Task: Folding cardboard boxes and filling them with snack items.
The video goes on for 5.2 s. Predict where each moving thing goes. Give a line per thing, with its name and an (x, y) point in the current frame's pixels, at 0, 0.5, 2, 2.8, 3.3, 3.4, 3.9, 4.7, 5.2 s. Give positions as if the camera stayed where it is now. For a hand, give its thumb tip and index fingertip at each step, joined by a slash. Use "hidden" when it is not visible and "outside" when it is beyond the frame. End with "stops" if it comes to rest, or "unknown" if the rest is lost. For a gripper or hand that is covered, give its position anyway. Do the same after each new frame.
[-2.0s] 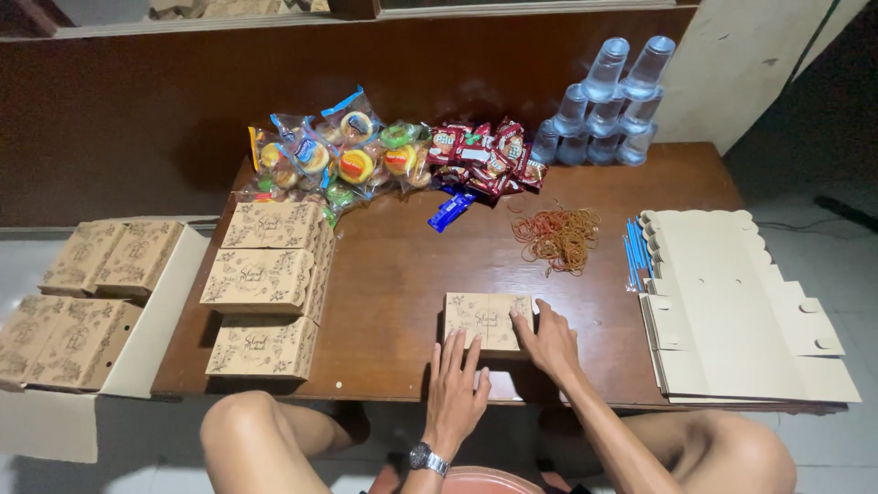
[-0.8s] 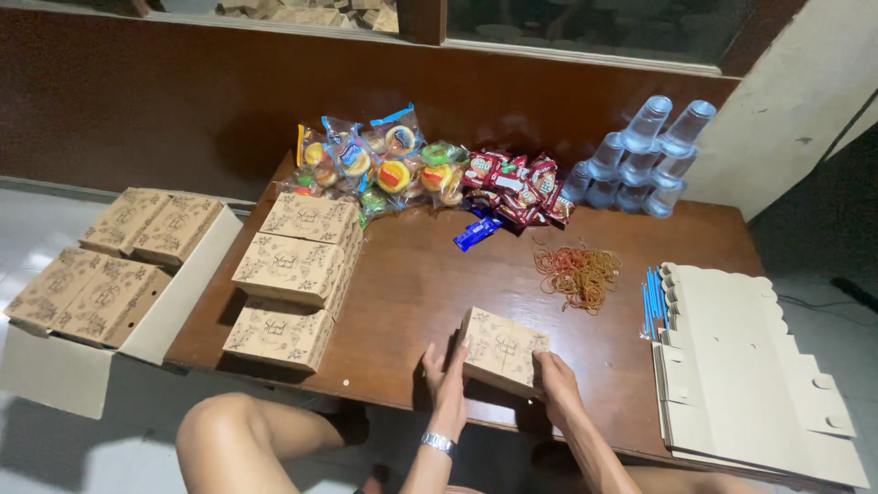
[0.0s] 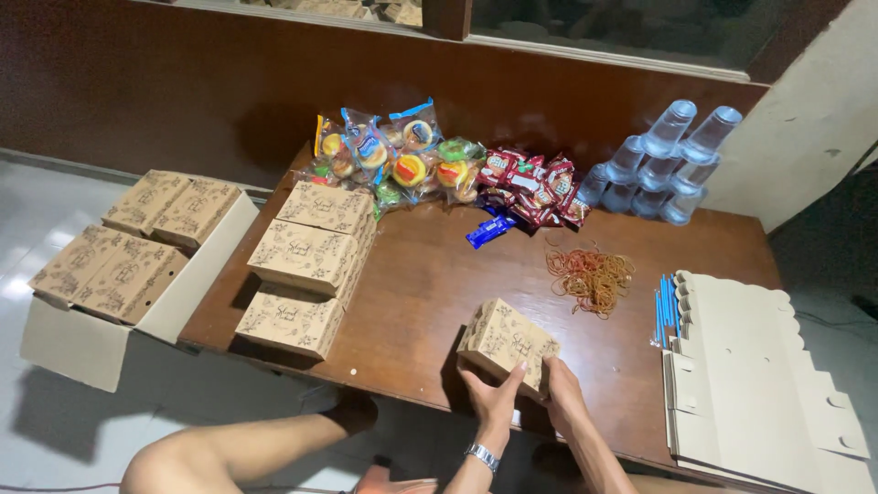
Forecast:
assembled floral-print cardboard box: (508, 347) (433, 358) (275, 309) (272, 301) stops
scalloped cardboard box blank: (748, 376) (748, 376) (748, 376) (748, 376) (748, 376) (746, 370) (747, 370) (791, 354) (664, 298)
left hand: (522, 366)/(460, 366) (433, 375)/(376, 385) (262, 312)/(249, 343) (395, 378)/(378, 347) (444, 428)/(444, 394) (449, 432)/(450, 395) (456, 434)/(451, 398) (461, 433)/(452, 400) (483, 419)/(472, 390)
right hand: (547, 359)/(535, 361) (530, 355)/(523, 358) (524, 365)/(513, 363) (608, 349)/(621, 341) (676, 390)/(710, 390) (674, 392)/(704, 395) (671, 388)/(699, 396) (830, 361)/(818, 363) (678, 326)/(675, 326)

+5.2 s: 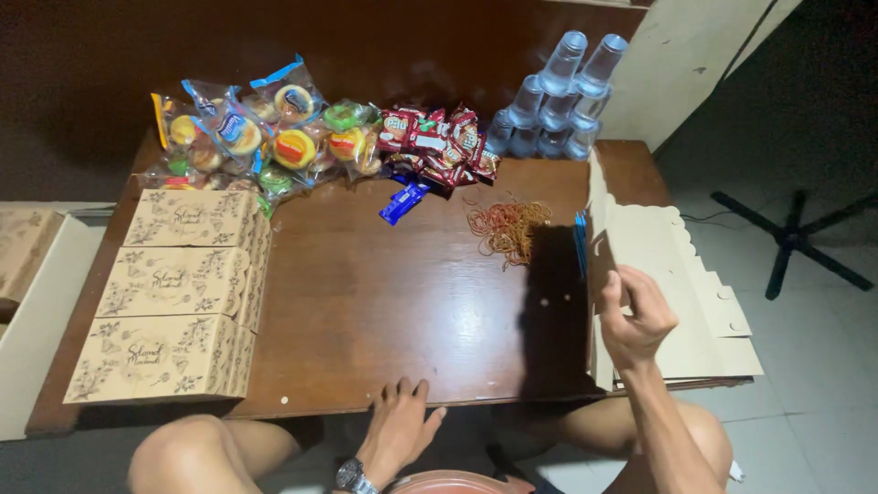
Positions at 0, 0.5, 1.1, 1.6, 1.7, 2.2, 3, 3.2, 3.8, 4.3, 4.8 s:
scalloped cardboard box blank: (601, 254) (457, 301) (436, 311) (428, 313) (428, 311) (433, 312) stops
left hand: (443, 408)/(425, 379) (417, 364)/(419, 354) (390, 390)/(370, 361) (425, 412)/(426, 364) (422, 411)/(423, 366) (380, 404)/(388, 369) (379, 380)/(409, 350) (405, 394)/(439, 368) (434, 402)/(444, 368) (396, 398)/(404, 369) (361, 395)/(366, 368)
right hand: (616, 277)/(612, 277) (429, 356)/(417, 343) (460, 407)/(437, 368) (454, 403)/(446, 364) (464, 401)/(454, 362) (505, 402)/(483, 366) (497, 356)/(490, 342) (488, 369)/(468, 356) (458, 394)/(449, 371) (480, 388)/(475, 371) (506, 389)/(501, 371)

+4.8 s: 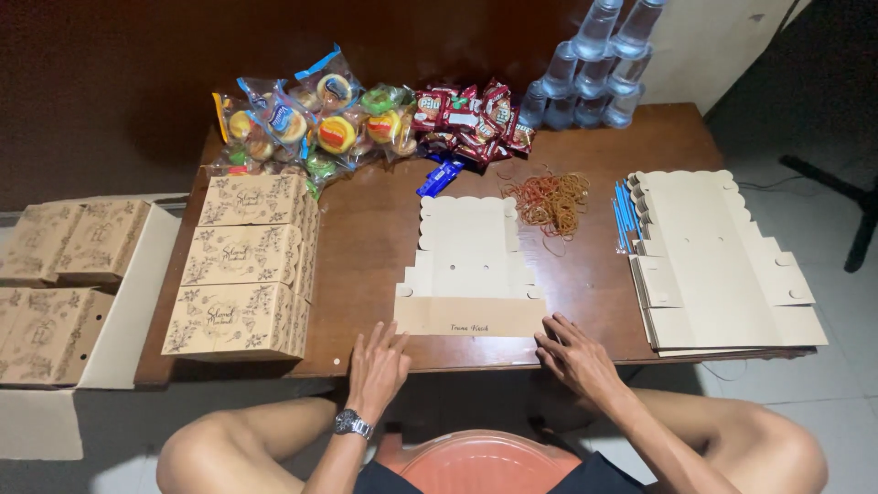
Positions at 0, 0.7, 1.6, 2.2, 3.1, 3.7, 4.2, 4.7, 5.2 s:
left hand: (404, 358)/(408, 334) (443, 336)/(442, 303) (404, 303)/(393, 287) (414, 308)/(414, 285) (454, 335)/(469, 313) (419, 334)/(427, 317) (433, 293)/(425, 292) (433, 255)/(450, 217) (432, 261)/(449, 221)
right hand: (541, 354)/(536, 337) (516, 330)/(505, 306) (536, 300)/(537, 277) (527, 295)/(534, 270) (493, 339)/(477, 312) (520, 326)/(511, 316) (501, 284)/(506, 277) (498, 263)/(463, 215) (505, 271)/(462, 218)

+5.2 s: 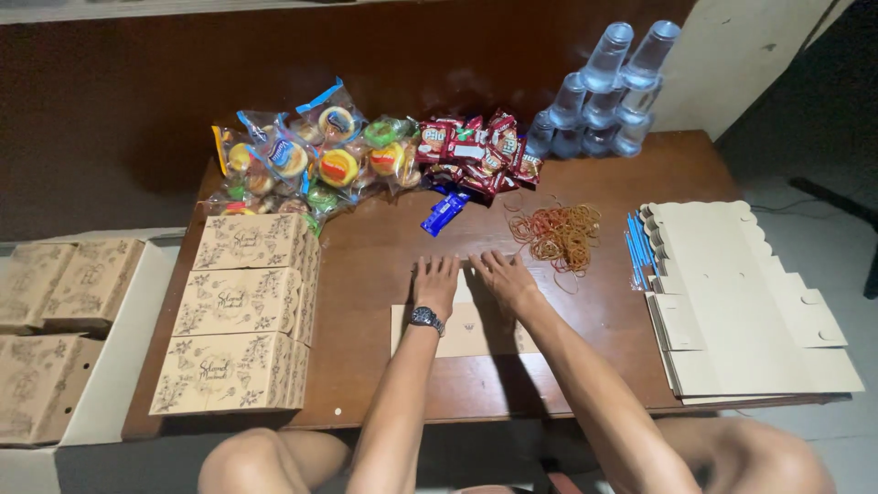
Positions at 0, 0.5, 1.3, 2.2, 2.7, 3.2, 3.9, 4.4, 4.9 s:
scalloped cardboard box blank: (465, 313) (466, 316) (469, 316) (467, 314) (471, 313) (466, 312) (473, 312) (476, 305) (482, 327)
left hand: (438, 300)/(455, 257) (436, 334)/(447, 281) (441, 336)/(447, 284) (493, 305)/(498, 268) (424, 303)/(423, 269) (448, 313)/(425, 276) (474, 324)/(467, 284) (487, 330)/(479, 293) (485, 383)/(488, 355)
right hand: (515, 313)/(469, 257) (508, 316)/(475, 280) (511, 321)/(487, 271) (516, 318)/(509, 270) (512, 330)/(511, 269) (492, 306)/(483, 282) (477, 269)/(477, 265) (474, 263)/(470, 259) (489, 262)/(479, 260)

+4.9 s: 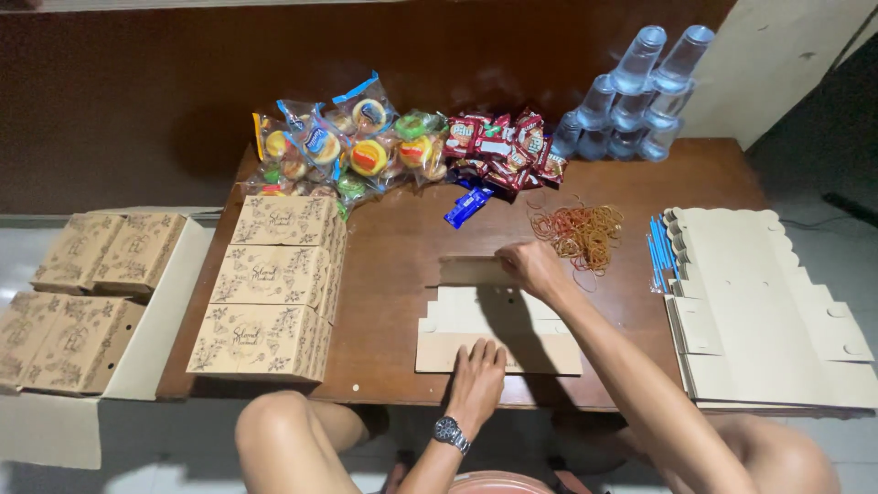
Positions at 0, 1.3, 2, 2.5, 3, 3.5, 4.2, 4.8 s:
left hand: (497, 376)/(501, 348) (487, 320)/(478, 294) (481, 320)/(474, 290) (485, 318)/(474, 287) (548, 311)/(543, 283) (463, 312)/(456, 282) (463, 323)/(460, 295) (509, 355)/(508, 331)
right hand: (507, 256)/(498, 255) (501, 344)/(493, 330) (461, 311)/(473, 287) (514, 315)/(532, 282) (533, 319)/(542, 287) (526, 319)/(542, 284) (506, 336)/(507, 304) (536, 282)/(527, 276)

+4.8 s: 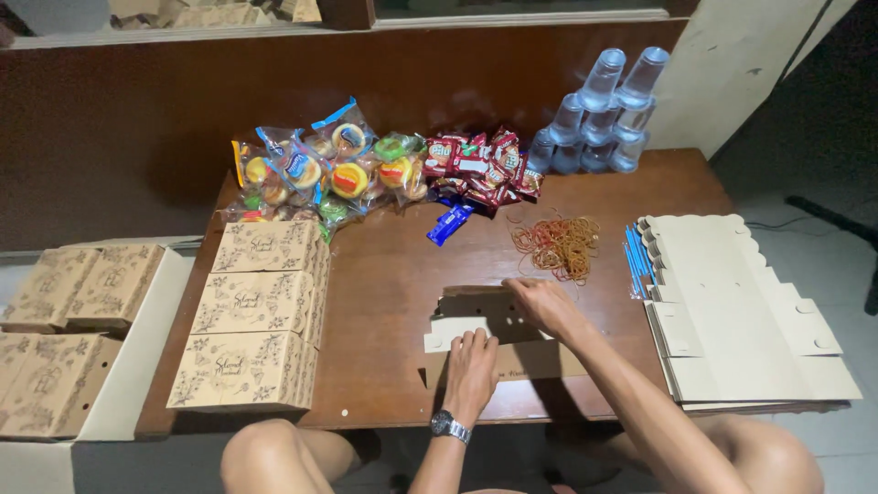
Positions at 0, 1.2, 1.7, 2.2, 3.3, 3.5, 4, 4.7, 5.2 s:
left hand: (497, 368)/(495, 344) (509, 415)/(492, 393) (498, 358)/(492, 337) (484, 340)/(473, 311) (486, 339)/(468, 309) (514, 336)/(501, 307) (529, 334)/(522, 304) (436, 341)/(429, 309) (433, 361)/(430, 344)
right hand: (519, 294)/(510, 288) (510, 392)/(505, 372) (511, 390)/(507, 378) (488, 351)/(494, 325) (529, 324)/(549, 296) (529, 327)/(549, 297) (529, 331)/(550, 297) (528, 328)/(550, 298) (512, 402)/(505, 343)

